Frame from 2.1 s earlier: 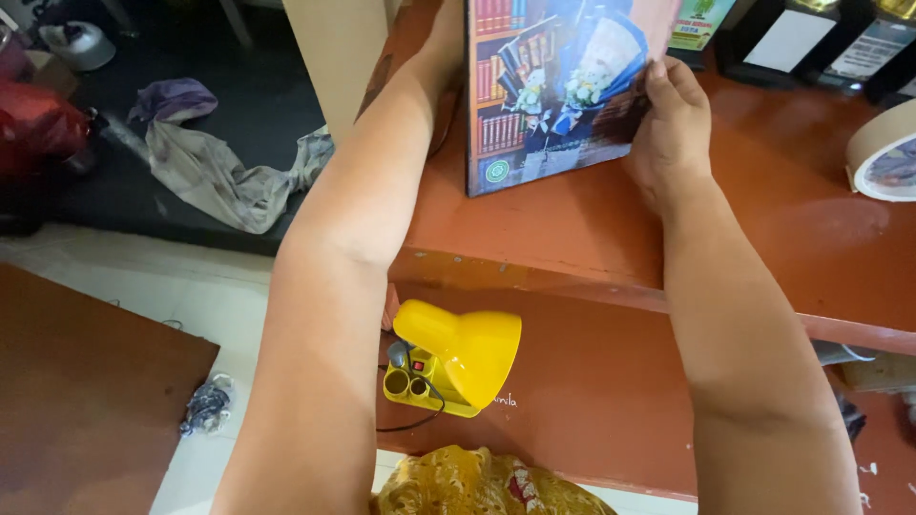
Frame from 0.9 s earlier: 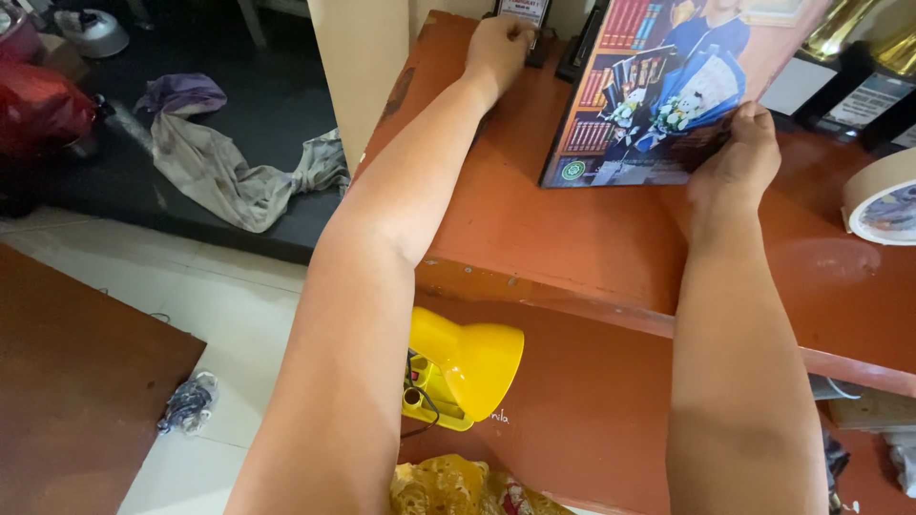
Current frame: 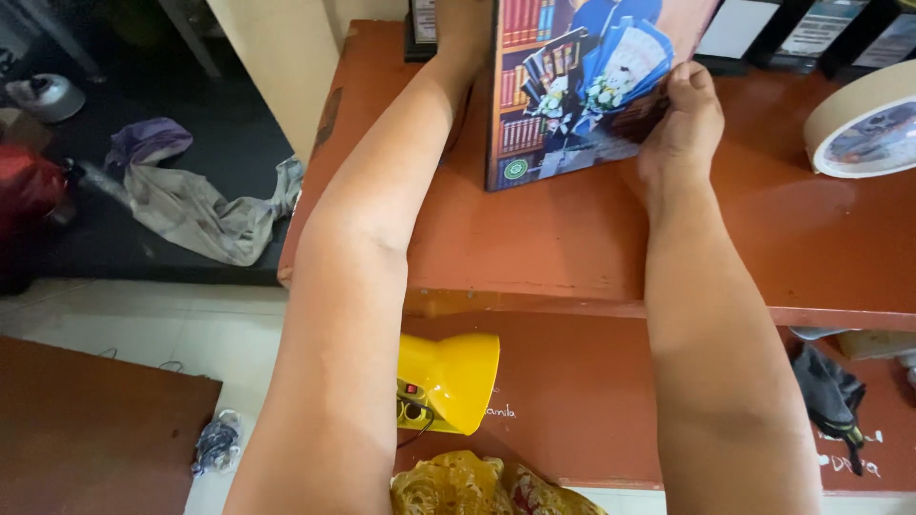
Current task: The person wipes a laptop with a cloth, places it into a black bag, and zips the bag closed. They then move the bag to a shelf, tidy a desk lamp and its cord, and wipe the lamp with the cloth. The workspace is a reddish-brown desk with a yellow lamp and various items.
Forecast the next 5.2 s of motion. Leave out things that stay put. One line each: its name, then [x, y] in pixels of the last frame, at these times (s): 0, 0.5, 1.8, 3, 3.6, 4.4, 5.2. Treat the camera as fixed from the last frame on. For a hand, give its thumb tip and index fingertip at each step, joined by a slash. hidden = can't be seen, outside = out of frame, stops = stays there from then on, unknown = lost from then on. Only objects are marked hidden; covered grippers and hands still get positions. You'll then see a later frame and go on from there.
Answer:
framed graduation photo: [590, 74] [592, 83] [564, 125] hidden hidden hidden hidden
black lamp power cord: [421, 423] [378, 239] [341, 242] [590, 274] [617, 305] [582, 309] [616, 301]
left hand: outside/[486, 4] outside/[393, 25] [325, 91]/[331, 132] [586, 340]/[591, 337] [619, 373]/[624, 370] [601, 336]/[598, 319] [604, 393]/[611, 348]

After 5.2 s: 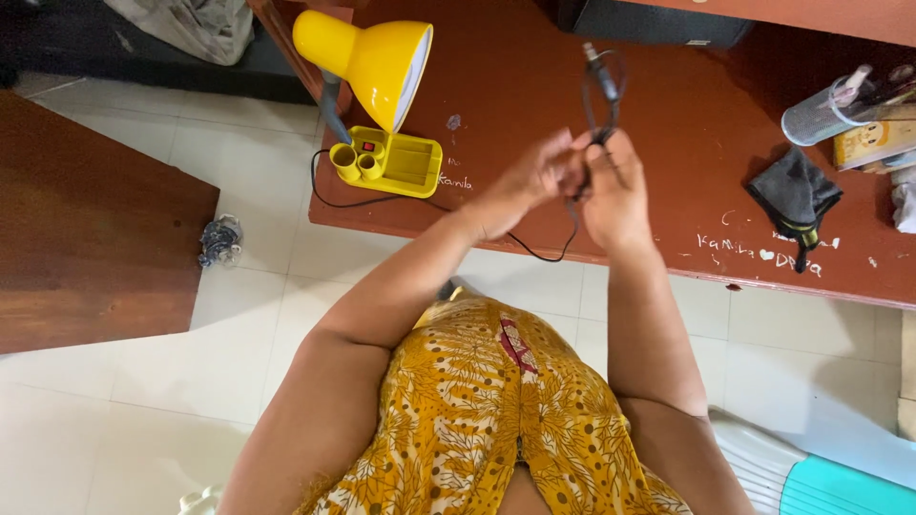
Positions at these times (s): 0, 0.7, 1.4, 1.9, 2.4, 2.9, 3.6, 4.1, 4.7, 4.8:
yellow desk lamp: [372, 109] [372, 109] [372, 109] [372, 109] [372, 109] [372, 109] [412, 105] [472, 136] stops
black lamp power cord: [598, 122] [575, 172] [545, 148] [552, 145] [468, 199] [443, 199] [415, 172] [331, 197] [370, 162] [378, 159]
left hand: [551, 180]/[572, 144] [558, 183]/[553, 172] [536, 131]/[530, 126] [491, 211]/[493, 225] [449, 196]/[446, 199] [355, 185]/[341, 178] [381, 190]/[387, 188] [377, 207]/[354, 181] [397, 175]/[383, 168] [404, 174]/[391, 164]
right hand: [592, 146]/[578, 149] [591, 192]/[603, 195] [523, 178]/[522, 159] [542, 168]/[537, 175] [476, 223]/[488, 219] [452, 224]/[457, 227] [412, 197]/[412, 199] [353, 214]/[348, 192] [396, 196]/[408, 173] [404, 188]/[408, 169]

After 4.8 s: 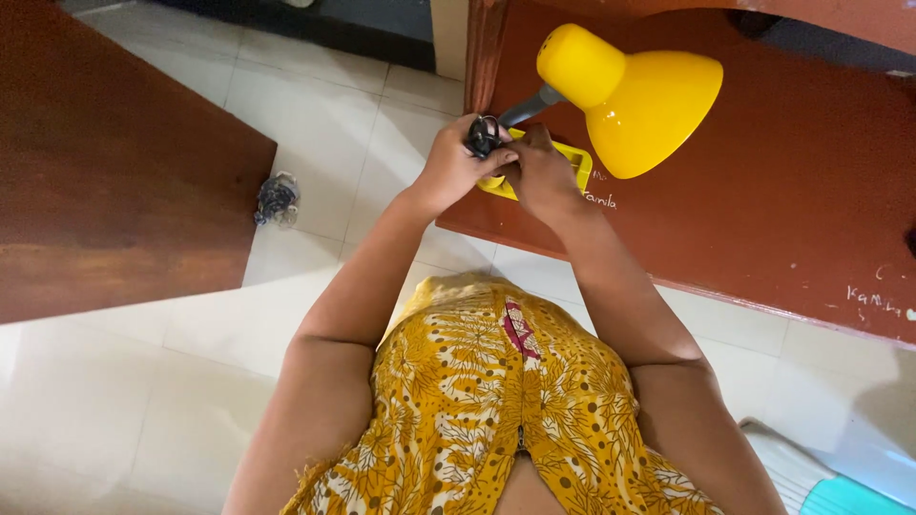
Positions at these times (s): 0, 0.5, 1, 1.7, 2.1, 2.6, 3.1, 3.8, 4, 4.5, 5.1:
black lamp power cord: [484, 137] [516, 135] [535, 128] [519, 133] [522, 137] [511, 166] [511, 140] [511, 146] stops
left hand: [514, 154]/[501, 143] [532, 151]/[520, 144] [482, 154]/[469, 152] [484, 156]/[477, 156] [488, 159]/[476, 158] [501, 165]/[525, 144] [485, 155]/[497, 131] [494, 163]/[495, 144] [497, 165]/[497, 148] [498, 173]/[496, 153] [487, 170]/[487, 158]
right hand: [502, 169]/[507, 150] [521, 165]/[517, 160] [522, 154]/[533, 145] [513, 153]/[516, 143] [512, 159]/[527, 158] [521, 173]/[521, 156] [523, 147]/[528, 134] [525, 143]/[521, 135] [526, 146]/[522, 134] [523, 162]/[528, 135] [501, 162]/[514, 134]

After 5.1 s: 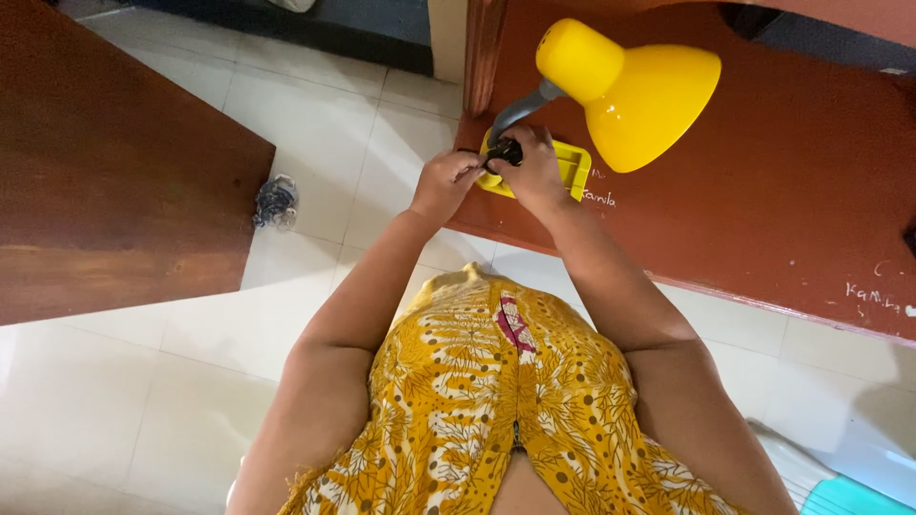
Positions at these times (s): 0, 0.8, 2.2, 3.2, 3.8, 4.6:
black lamp power cord: [504, 152] [513, 159] [513, 169] [503, 157] [512, 167] [490, 160]
left hand: [479, 171]/[479, 159] [493, 179]/[496, 148] [484, 159]/[489, 156] [505, 173]/[494, 157] [508, 158]/[495, 157] [497, 187]/[462, 130]
right hand: [493, 162]/[506, 134] [520, 171]/[527, 134] [516, 195]/[517, 144] [512, 168]/[515, 154] [507, 172]/[510, 159] [527, 222]/[566, 149]

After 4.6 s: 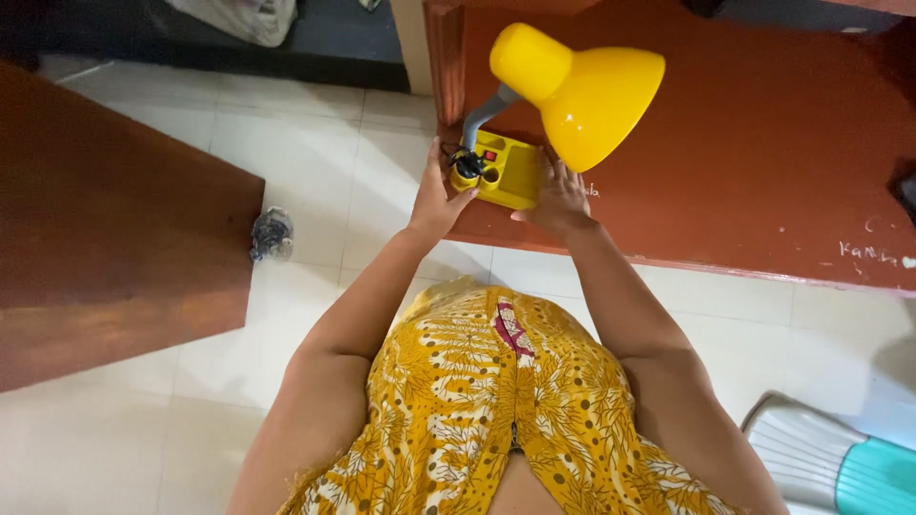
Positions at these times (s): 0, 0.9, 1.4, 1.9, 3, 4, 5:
yellow desk lamp: [538, 123] [589, 145] [593, 150] [592, 152] [599, 169] [583, 175] [567, 182]
black lamp power cord: [467, 163] [500, 172] [509, 180] [504, 181] [522, 195] stops
dark gray cloth: [906, 196] [906, 196] [906, 196] [845, 204] [883, 231] [387, 152] [547, 174]
left hand: [477, 189]/[436, 137] [502, 196]/[487, 150] [515, 202]/[506, 164] [513, 203]/[501, 168] [513, 219]/[511, 151] [588, 146]/[600, 111] [581, 122]/[602, 110]
right hand: [512, 221]/[543, 144] [542, 233]/[577, 166] [579, 217]/[599, 163] [761, 202]/[833, 181] [851, 247]/[898, 236] [539, 152]/[549, 108] [579, 151]/[620, 117]

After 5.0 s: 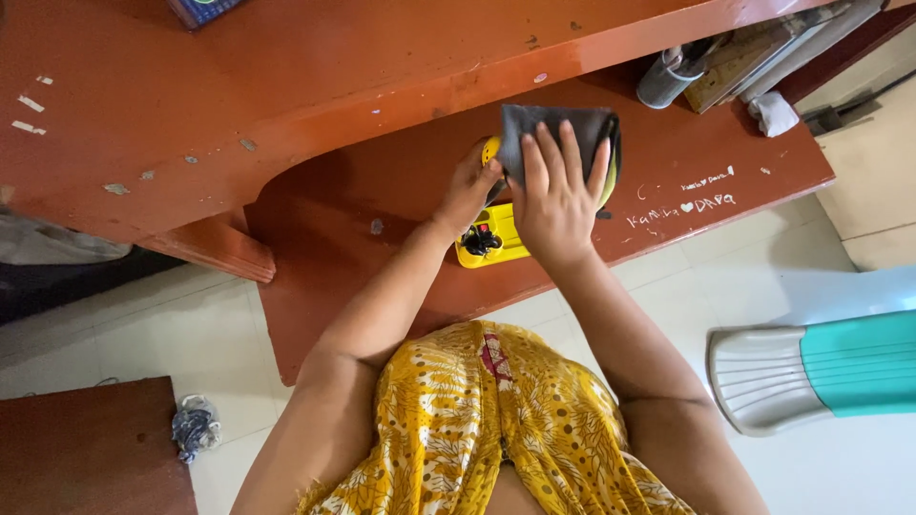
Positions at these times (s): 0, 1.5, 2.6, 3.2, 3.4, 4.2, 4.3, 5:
yellow desk lamp: [515, 197] [522, 182] [528, 190] [523, 193] [523, 193] [531, 195] [534, 199] [520, 194]
dark gray cloth: [558, 146] [547, 105] [652, 193] [648, 148] [628, 145] [636, 242] [646, 227] [651, 194]
left hand: [498, 157]/[507, 144] [494, 149]/[481, 125] [502, 131]/[503, 116] [490, 128]/[491, 117] [492, 133]/[494, 123] [507, 138]/[504, 126] [511, 140]/[507, 129] [495, 137]/[495, 125]
right hand: [510, 174]/[529, 140] [548, 116]/[525, 125] [640, 194]/[643, 177] [593, 174]/[594, 149] [572, 190]/[574, 156] [595, 217]/[563, 214] [611, 194]/[574, 190] [640, 200]/[656, 172]

